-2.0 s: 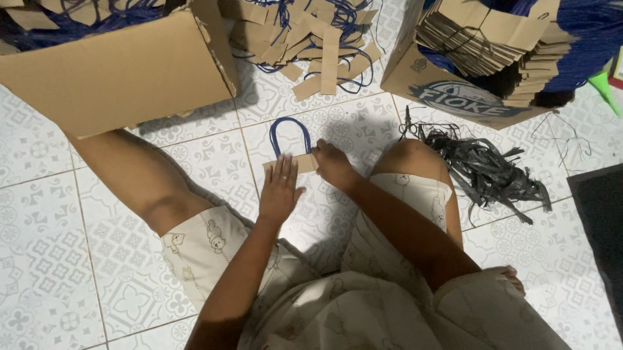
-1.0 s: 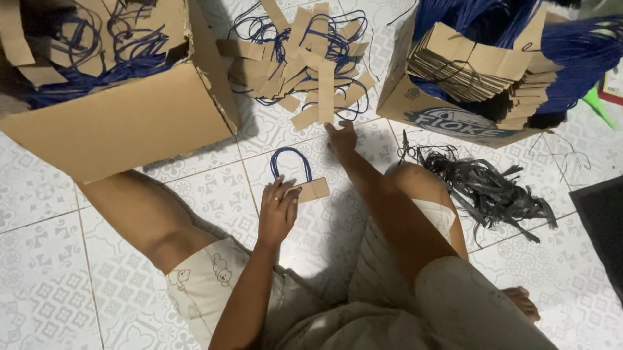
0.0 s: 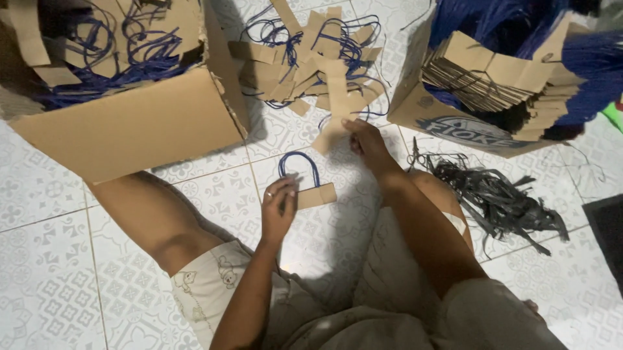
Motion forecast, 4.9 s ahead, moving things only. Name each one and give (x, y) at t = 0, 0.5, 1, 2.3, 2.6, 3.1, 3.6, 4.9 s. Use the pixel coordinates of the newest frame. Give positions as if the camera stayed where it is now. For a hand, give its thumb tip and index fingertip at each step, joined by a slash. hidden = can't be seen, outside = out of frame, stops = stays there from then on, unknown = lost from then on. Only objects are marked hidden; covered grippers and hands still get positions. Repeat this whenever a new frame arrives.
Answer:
cardboard strip with blue cord handle: (338, 91) (307, 189) (296, 189) hidden (290, 219) stops
cardboard strip with blue cord handle: (331, 134) (289, 167) (240, 182) (288, 187) (297, 183) (311, 178) (315, 180) (318, 176)
left hand: (293, 190)/(297, 189) (301, 196)/(295, 191) (243, 195)/(233, 199) (261, 202)/(266, 205) (229, 200)/(232, 188) (266, 197)/(264, 189) (259, 199)/(264, 199) (268, 195)/(271, 200)
right hand: (343, 120)/(352, 131) (318, 185)/(321, 172) (321, 171)/(313, 166) (290, 194)/(286, 191) (299, 191)/(296, 189) (304, 176)/(310, 178) (306, 167)/(307, 176) (318, 166)/(320, 171)

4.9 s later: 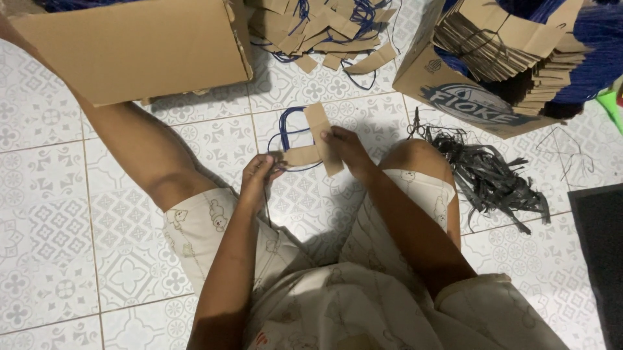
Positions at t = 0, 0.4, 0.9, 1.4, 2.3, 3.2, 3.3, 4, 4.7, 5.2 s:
cardboard strip with blue cord handle: (323, 139) (321, 137) (290, 170) (295, 156) (290, 163) (281, 167) (283, 169) (279, 170) (280, 170) (285, 177)
left hand: (271, 153)/(273, 159) (268, 155)/(266, 157) (278, 163)/(280, 153) (276, 156)/(275, 147) (287, 167)/(281, 161) (305, 175)/(294, 161) (306, 178)/(296, 164) (299, 176)/(294, 172) (298, 181)/(295, 173) (304, 192)/(299, 183)
right hand: (323, 131)/(324, 137) (314, 140)/(320, 136) (295, 161)/(284, 157) (313, 142)/(317, 139) (307, 147)/(312, 145) (318, 138)/(318, 139) (324, 136)/(324, 134) stops

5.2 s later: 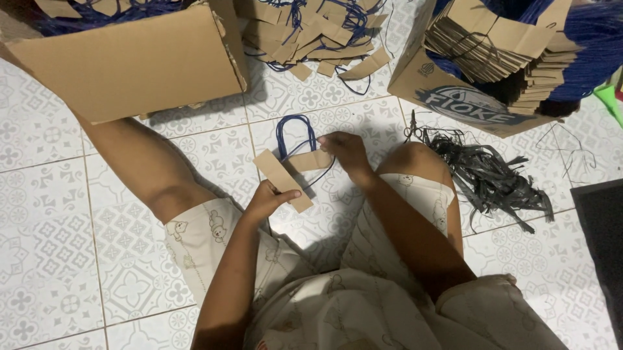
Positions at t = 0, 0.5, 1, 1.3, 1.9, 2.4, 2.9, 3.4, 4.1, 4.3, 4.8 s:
cardboard strip with blue cord handle: (282, 181) (277, 174) (273, 170) (272, 170) (279, 173) (281, 173) (286, 175) (290, 170) (308, 165) (307, 167) (304, 170)
left hand: (302, 195)/(298, 187) (296, 185)/(291, 182) (294, 177)/(286, 175) (297, 176)/(288, 177) (301, 181)/(294, 181) (299, 185)/(293, 181) (303, 187)/(299, 182) (278, 161)/(275, 167) (312, 179)/(309, 154) (313, 177)/(311, 154) (313, 177)/(315, 155)
right hand: (319, 138)/(320, 139) (321, 139)/(321, 138) (323, 139)/(317, 139) (300, 157)/(304, 156) (319, 143)/(322, 139) (323, 135)/(324, 134) (327, 136)/(322, 138) (313, 171)/(314, 167) (327, 156)/(326, 153) (323, 173)/(321, 159) (320, 175)/(320, 169)

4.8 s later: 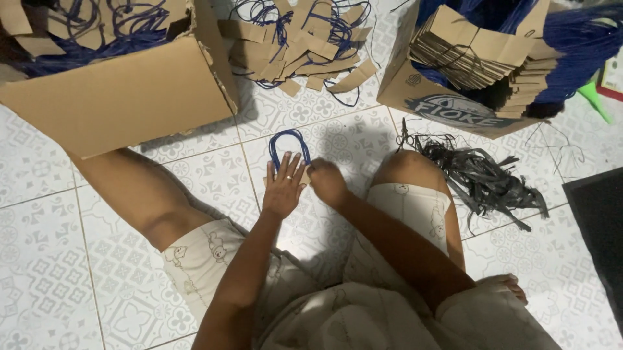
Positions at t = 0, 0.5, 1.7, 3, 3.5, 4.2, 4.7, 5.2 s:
cardboard strip with blue cord handle: (353, 79) (353, 79) (353, 79) (353, 79) (353, 79) (353, 79) (353, 79) (340, 84)
left hand: (305, 183)/(305, 162) (313, 190)/(308, 166) (312, 189)/(309, 164) (316, 184)/(313, 159) outside (10, 57)/outside (283, 190)/(290, 186) (278, 181)/(285, 178)
right hand: (313, 181)/(312, 175) (296, 145)/(307, 133) (287, 145)/(287, 123) (313, 154)/(313, 146) (336, 149)/(330, 148) (333, 138)/(330, 132) (344, 127)/(342, 103) (354, 93)/(352, 87)

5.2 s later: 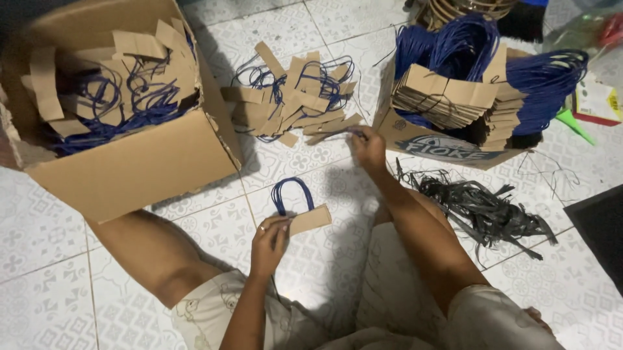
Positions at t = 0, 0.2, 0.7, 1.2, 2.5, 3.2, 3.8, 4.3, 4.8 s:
cardboard strip with blue cord handle: (334, 131) (328, 117) (320, 167) (330, 199) (274, 214) (294, 232) (313, 250) (325, 247) (311, 233)
cardboard strip with blue cord handle: hidden hidden (356, 191) (360, 218) (348, 164) (330, 133) stops
left hand: (284, 224)/(290, 221) (284, 225)/(291, 221) (289, 222)/(284, 212) (333, 212)/(301, 182) (258, 222)/(259, 218) (279, 233)/(280, 227) (261, 224)/(278, 222) (272, 225)/(284, 219) (270, 222)/(278, 218)
right hand: (347, 138)/(345, 133) (358, 106)/(359, 99) (340, 119)/(336, 111) (334, 155)/(329, 151) (339, 165)/(351, 162) (300, 200)/(300, 187) (291, 210)/(288, 209) (293, 212)/(291, 213) (306, 211)/(307, 191)

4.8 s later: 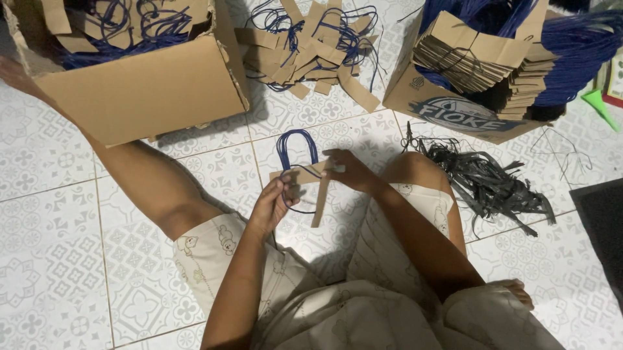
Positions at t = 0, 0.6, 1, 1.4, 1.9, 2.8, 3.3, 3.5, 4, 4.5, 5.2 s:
cardboard strip with blue cord handle: (321, 197) (326, 169) (328, 166) (327, 166) (329, 170) (296, 172) (303, 174) (305, 175) (303, 184) (304, 185) (297, 185)
left hand: (282, 181)/(290, 178) (271, 168)/(275, 166) (272, 173)/(273, 173) (272, 173)/(273, 174) (270, 174)/(274, 176) (280, 177)/(280, 177) (286, 176)/(273, 163) (302, 187)/(289, 161) (292, 197)/(296, 178) (290, 198)/(295, 180) (308, 201)/(301, 179)
right hand: (319, 174)/(322, 154) (315, 166)/(315, 156) (322, 169)/(323, 161) (318, 169)/(317, 162) (321, 168)/(314, 163) (311, 177)/(312, 140) (322, 172)/(322, 155) (323, 182)/(321, 157) (323, 190)/(314, 176) (323, 193)/(313, 178) (319, 184)/(309, 174)

